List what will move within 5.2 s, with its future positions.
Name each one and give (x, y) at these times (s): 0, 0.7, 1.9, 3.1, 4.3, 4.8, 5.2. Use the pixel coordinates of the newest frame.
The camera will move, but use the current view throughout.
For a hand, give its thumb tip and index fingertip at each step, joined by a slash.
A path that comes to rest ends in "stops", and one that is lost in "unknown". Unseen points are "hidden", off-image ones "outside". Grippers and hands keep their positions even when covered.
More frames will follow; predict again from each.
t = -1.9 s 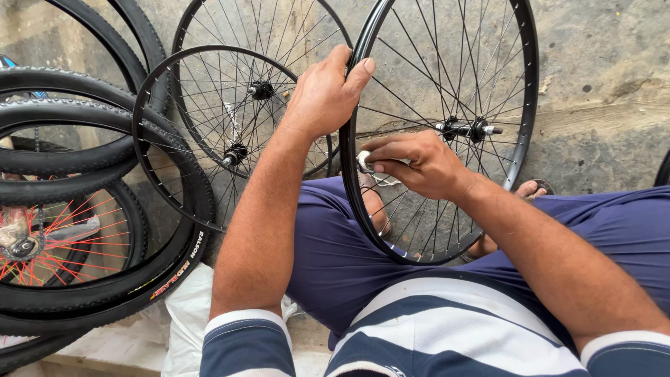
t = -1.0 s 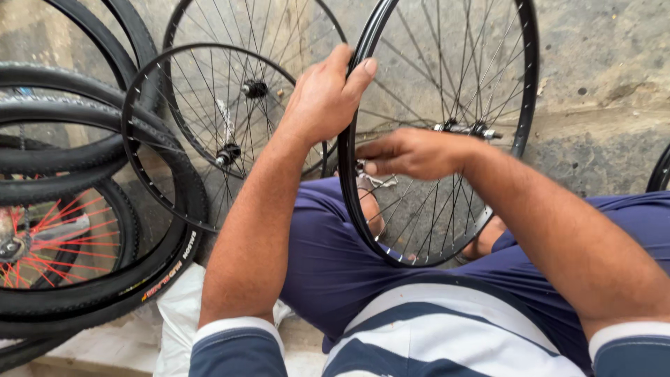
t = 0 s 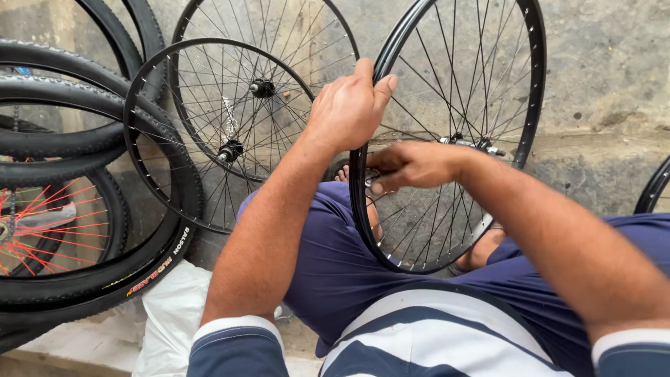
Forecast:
small round metal spoke wrench: (373, 178) (367, 171) (366, 175) (397, 146) (370, 170) (365, 171) (362, 171)
left hand: (392, 77)/(364, 85) (382, 77)/(351, 86) (388, 77)/(358, 83) (359, 94)/(342, 89) (373, 73)/(352, 81) stops
right hand: (368, 199)/(354, 170) (371, 181)/(366, 161) (374, 188)/(363, 168) (390, 161)/(402, 142) (371, 174)/(370, 161) (360, 176)/(367, 171) (366, 180)/(360, 156)

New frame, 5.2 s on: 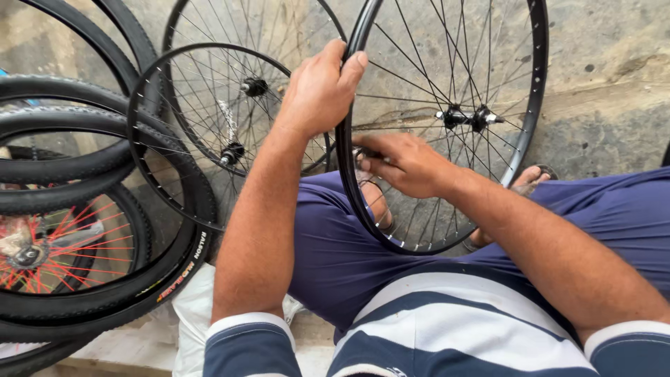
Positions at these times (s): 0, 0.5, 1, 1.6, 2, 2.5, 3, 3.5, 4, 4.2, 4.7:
small round metal spoke wrench: (362, 158) (366, 160) (366, 159) (366, 158) (378, 161) (364, 159) (359, 166) (383, 170) (369, 154) (371, 153) (369, 170)
left hand: (361, 55)/(343, 66) (361, 57)/(343, 65) (365, 56)/(347, 65) (370, 52)/(350, 57) (370, 55)/(349, 62) (369, 57)/(350, 63) (382, 44)/(365, 38) (374, 55)/(354, 53) (370, 44)/(346, 73) (374, 47)/(350, 73) (371, 51)/(349, 70)
right hand: (367, 166)/(358, 143) (366, 166)/(370, 155) (360, 160)/(368, 154) (366, 175)/(363, 150) (374, 165)/(375, 153) (369, 163)/(360, 148) (358, 183)/(360, 164) (389, 189)/(385, 172) (369, 168)/(358, 143) (375, 175)/(359, 144) (369, 177)/(367, 162)

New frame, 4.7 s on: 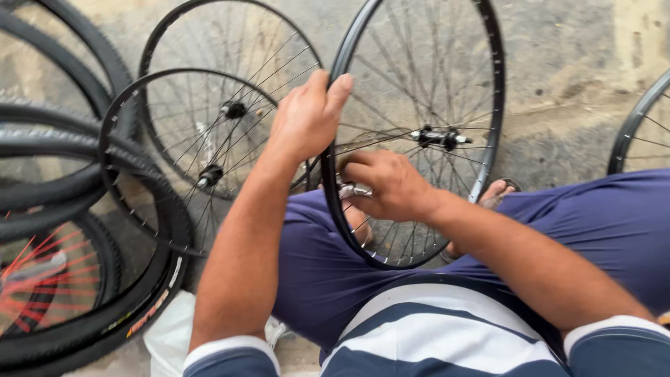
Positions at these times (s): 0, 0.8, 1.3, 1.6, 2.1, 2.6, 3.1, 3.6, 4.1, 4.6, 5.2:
small round metal spoke wrench: (349, 188) (352, 184) (349, 180) (350, 185) (361, 174) (351, 176) (354, 182) (351, 187) (351, 184) (346, 185) (362, 192)
left hand: (346, 78)/(327, 95) (356, 76)/(332, 93) (352, 76)/(330, 94) (370, 54)/(347, 37) (346, 90)/(322, 121) (353, 82)/(332, 112) (353, 73)/(333, 97) (352, 76)/(334, 101) (345, 77)/(326, 106) (346, 70)/(326, 97) (342, 87)/(325, 79)
right hand: (349, 195)/(346, 181) (353, 199)/(343, 187) (350, 202)/(329, 183) (349, 196)/(344, 175) (365, 192)/(366, 178) (347, 190)/(349, 170) (353, 187)/(339, 164) (347, 197)/(345, 180) (346, 199)/(347, 177) (352, 199)/(349, 184) (368, 213)/(369, 199)

